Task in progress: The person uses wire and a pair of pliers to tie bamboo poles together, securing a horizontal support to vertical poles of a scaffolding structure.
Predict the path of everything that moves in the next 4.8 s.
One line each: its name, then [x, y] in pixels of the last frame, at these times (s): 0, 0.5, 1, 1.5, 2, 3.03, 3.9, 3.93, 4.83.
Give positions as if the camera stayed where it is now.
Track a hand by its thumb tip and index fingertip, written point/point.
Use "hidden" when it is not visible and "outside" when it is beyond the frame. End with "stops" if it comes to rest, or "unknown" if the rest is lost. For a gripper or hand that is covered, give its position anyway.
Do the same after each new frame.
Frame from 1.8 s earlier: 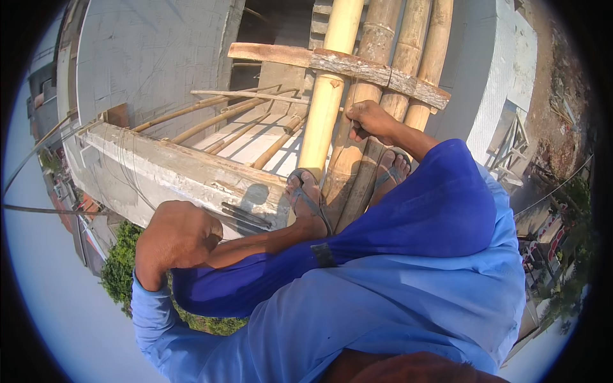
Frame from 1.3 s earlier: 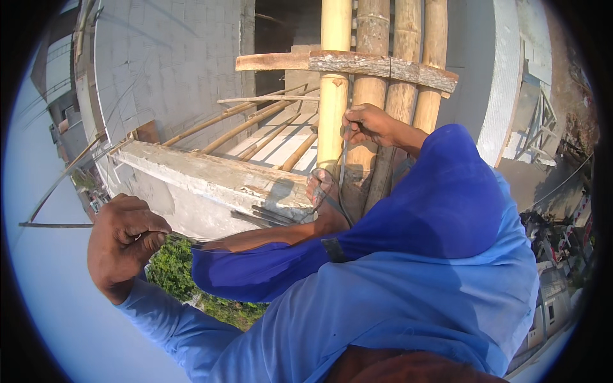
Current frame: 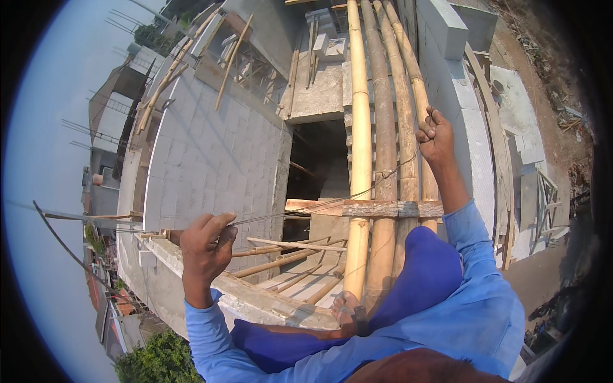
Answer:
bundle of thin tie wire: [330, 203] [274, 161] [254, 150] [234, 140] [283, 175] [315, 168] [350, 205] [352, 207] [331, 170]
left hand: [233, 230]/[231, 217] [181, 230]/[175, 225] [205, 231]/[203, 225] [144, 239]/[140, 231] [207, 295]/[213, 285] [206, 298]/[213, 285] [261, 294]/[263, 294] [252, 299]/[256, 295] [242, 273]/[243, 268]
right hand: [434, 110]/[427, 109] outside [350, 18]/[341, 14] [370, 22]/[366, 22] [394, 28]/[392, 28] [405, 47]/[402, 46] [425, 47]/[422, 46] [429, 49]/[426, 48] [423, 50]/[418, 44]

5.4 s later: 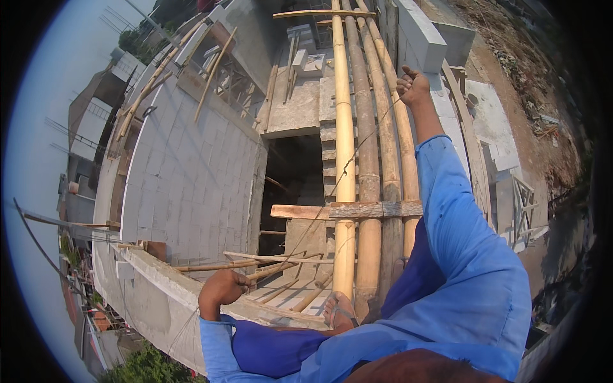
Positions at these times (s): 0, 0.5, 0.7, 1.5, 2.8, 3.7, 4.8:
bundle of thin tie wire: [330, 191] [319, 196] [314, 195] [340, 232] [307, 316] [305, 273] [330, 191]
left hand: [241, 286]/[242, 284] [207, 258]/[206, 249] [210, 258]/[210, 249] [252, 278]/[254, 273] [194, 284]/[200, 281] [218, 192]/[221, 194] [311, 166]/[311, 166]
right hand: [410, 71]/[403, 67] [410, 73]/[406, 73] [415, 75]/[413, 75] [409, 70]/[402, 71] [360, 226]/[358, 229] [360, 257]/[368, 266] [333, 227]/[333, 211]

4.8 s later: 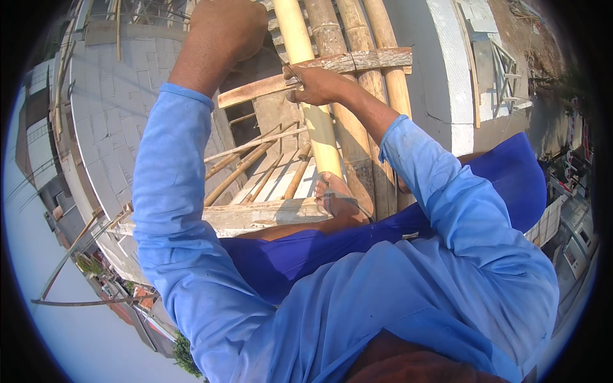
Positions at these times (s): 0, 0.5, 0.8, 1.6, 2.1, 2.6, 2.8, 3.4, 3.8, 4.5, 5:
bundle of thin tie wire: [278, 53] [263, 46] [254, 150] [328, 106] [330, 104] [306, 26] [319, 43] [316, 40] [340, 59] [345, 56] [308, 60]
left hand: [236, 29]/[238, 29] [253, 79]/[257, 78] [284, 54]/[285, 57] [297, 64]/[302, 68] [291, 52]/[303, 60] [277, 38]/[306, 39] [275, 39]/[305, 39] [314, 57]/[315, 51] [311, 38]/[309, 41] [312, 31]/[316, 39] [309, 60]/[318, 72]
right hand: [296, 97]/[292, 77] [314, 93]/[317, 86] [311, 111]/[313, 104] [332, 121]/[334, 116] [333, 109]/[333, 104] [324, 62]/[326, 54] [317, 50]/[321, 42] [312, 50]/[313, 50] [329, 59]/[328, 64] [329, 54]/[328, 61] [308, 44]/[314, 55]

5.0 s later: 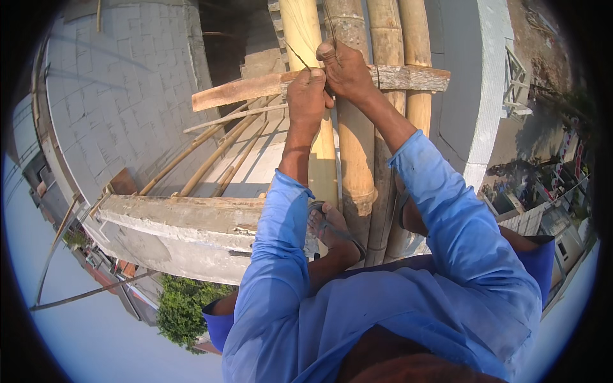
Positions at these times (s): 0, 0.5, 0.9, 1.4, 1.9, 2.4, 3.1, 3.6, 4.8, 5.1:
bundle of thin tie wire: [316, 65] [319, 80] [310, 80] [311, 56] [309, 53] [305, 49] [292, 61] [287, 65] [294, 68] [292, 75]
left hand: [317, 66]/[327, 82] [330, 94]/[327, 92] [321, 83]/[324, 88] [315, 78]/[319, 80] [299, 79]/[302, 77] [297, 30]/[297, 24] [269, 33]/[279, 40] [267, 49]/[272, 50] [285, 63]/[280, 64] [255, 83]/[259, 85]
right hand: [321, 45]/[325, 58] [274, 40]/[288, 42] [273, 39]/[280, 38] [324, 85]/[320, 67] [320, 85]/[318, 73] [319, 85]/[319, 73] [320, 89]/[322, 71] [320, 91]/[330, 72] [314, 81]/[298, 66] [318, 79]/[302, 61]

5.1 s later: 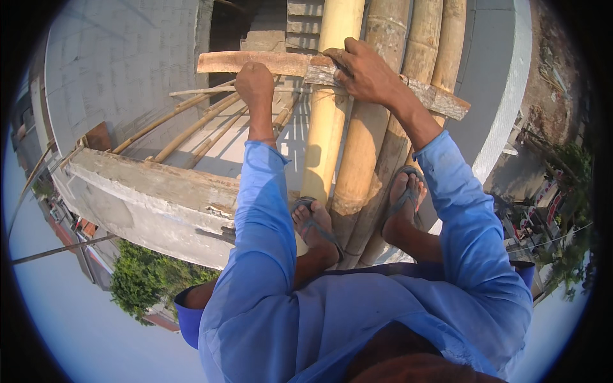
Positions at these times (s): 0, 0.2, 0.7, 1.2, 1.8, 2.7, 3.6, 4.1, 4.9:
bundle of thin tie wire: [311, 61] [309, 64] [317, 66] [312, 66] [322, 65] [327, 72] [335, 74] [311, 69] [326, 77]
left hand: [267, 60]/[269, 63] [292, 70]/[290, 64] [318, 65]/[323, 63] [322, 92]/[323, 89] [298, 92]/[290, 89] [327, 69]/[323, 57] [318, 91]/[312, 96] [366, 95]/[358, 84] [305, 76]/[308, 85]
right hand: [341, 73]/[330, 51] [337, 74]/[325, 51] [340, 76]/[327, 53] [336, 73]/[324, 51] [336, 67]/[333, 45] [324, 79]/[329, 47] [335, 65]/[334, 61] [277, 88]/[269, 82] [335, 84]/[344, 59]

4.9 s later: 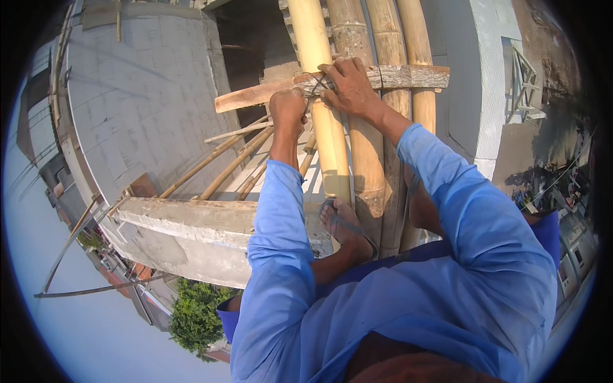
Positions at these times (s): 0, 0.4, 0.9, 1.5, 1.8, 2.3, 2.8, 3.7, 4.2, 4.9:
bundle of thin tie wire: [316, 88] [309, 93] [304, 91] [303, 88] [303, 91] [307, 94] [309, 90] stops
left hand: [300, 92]/[304, 99] [300, 96]/[303, 101] [307, 104]/[306, 109] [298, 86]/[296, 81] [294, 96]/[293, 93] [305, 108]/[303, 106] [322, 104]/[323, 105] [306, 111]/[309, 113] [176, 227]/[174, 220] [298, 246]/[296, 239]
right hand: [325, 92]/[324, 69] [316, 100]/[311, 93] [319, 97]/[313, 93] [315, 97]/[309, 90] [318, 98]/[315, 92] [322, 99]/[318, 96] [322, 94]/[313, 89] [324, 97]/[315, 90] [324, 82]/[320, 76] [319, 75]/[324, 78]

